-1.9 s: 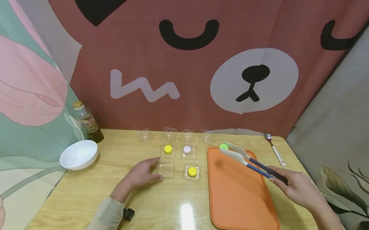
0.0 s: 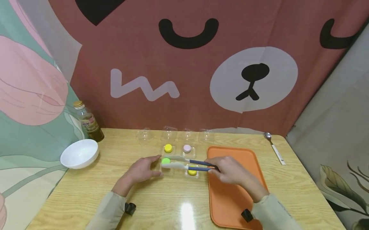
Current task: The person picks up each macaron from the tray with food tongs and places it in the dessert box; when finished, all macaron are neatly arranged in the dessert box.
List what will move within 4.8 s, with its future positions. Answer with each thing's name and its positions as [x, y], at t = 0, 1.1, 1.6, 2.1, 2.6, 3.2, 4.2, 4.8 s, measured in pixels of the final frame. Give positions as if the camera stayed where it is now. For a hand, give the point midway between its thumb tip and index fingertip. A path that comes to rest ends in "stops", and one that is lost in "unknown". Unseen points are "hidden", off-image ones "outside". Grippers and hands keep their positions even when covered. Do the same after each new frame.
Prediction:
blue-handled food tongs: [191, 165] [190, 167] [191, 167] [193, 164] [224, 151] [270, 151] [279, 168] [281, 174]
right hand: [208, 168] [206, 169] [206, 169] [210, 168] [240, 160] [285, 162] [293, 177] [289, 182]

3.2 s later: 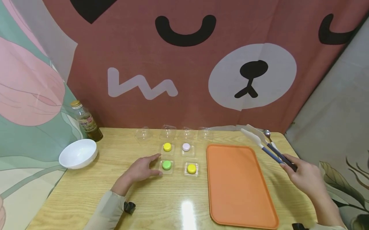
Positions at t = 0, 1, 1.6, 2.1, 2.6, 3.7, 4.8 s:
blue-handled food tongs: [269, 149] [277, 166] [279, 171] [279, 175] stops
right hand: [284, 160] [292, 174] [288, 179] [285, 173] [253, 146] [215, 135] [216, 133]

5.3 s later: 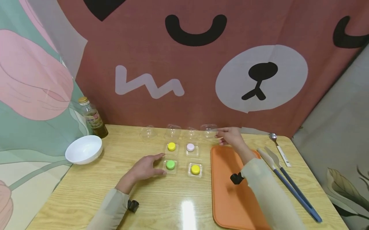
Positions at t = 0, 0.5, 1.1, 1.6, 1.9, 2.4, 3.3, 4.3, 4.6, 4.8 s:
clear plastic dome lid: [209, 131] [194, 143] [190, 147] [185, 145] [182, 148] [181, 149] [179, 150] [170, 160] [170, 163] [170, 164]
right hand: [218, 132] [203, 141] [199, 145] [194, 144] [190, 145] [190, 144] [187, 143] [176, 161] [175, 163] [175, 164]

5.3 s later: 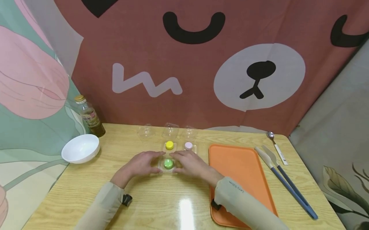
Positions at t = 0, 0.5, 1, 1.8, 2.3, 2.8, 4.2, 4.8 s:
left hand: [165, 163] [165, 162] [165, 162] [162, 144] [161, 148] [162, 148] [163, 144] [162, 139]
right hand: [172, 163] [172, 164] [172, 164] [173, 159] [188, 132] [200, 129] [198, 128] [197, 125]

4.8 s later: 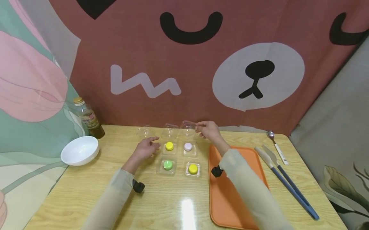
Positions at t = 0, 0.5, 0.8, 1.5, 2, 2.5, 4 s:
clear plastic dome lid: [188, 128] [185, 135] [182, 137] [179, 134] [178, 135] [173, 134] [169, 142]
left hand: [161, 140] [172, 134] [174, 137] [174, 131] [173, 131] [168, 128] [169, 141]
right hand: [197, 126] [192, 129] [190, 131] [189, 129] [186, 132] [181, 135] [174, 143]

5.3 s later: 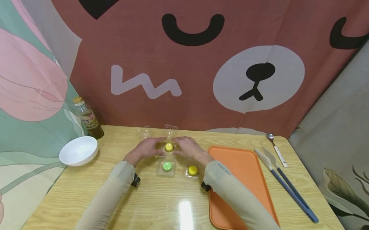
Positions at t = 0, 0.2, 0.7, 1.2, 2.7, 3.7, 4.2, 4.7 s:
clear plastic dome lid: [144, 132] [144, 132] [144, 132] [144, 132] [144, 132] [145, 133] [145, 130] [162, 125]
right hand: [173, 146] [173, 146] [173, 147] [173, 146] [196, 148] unknown

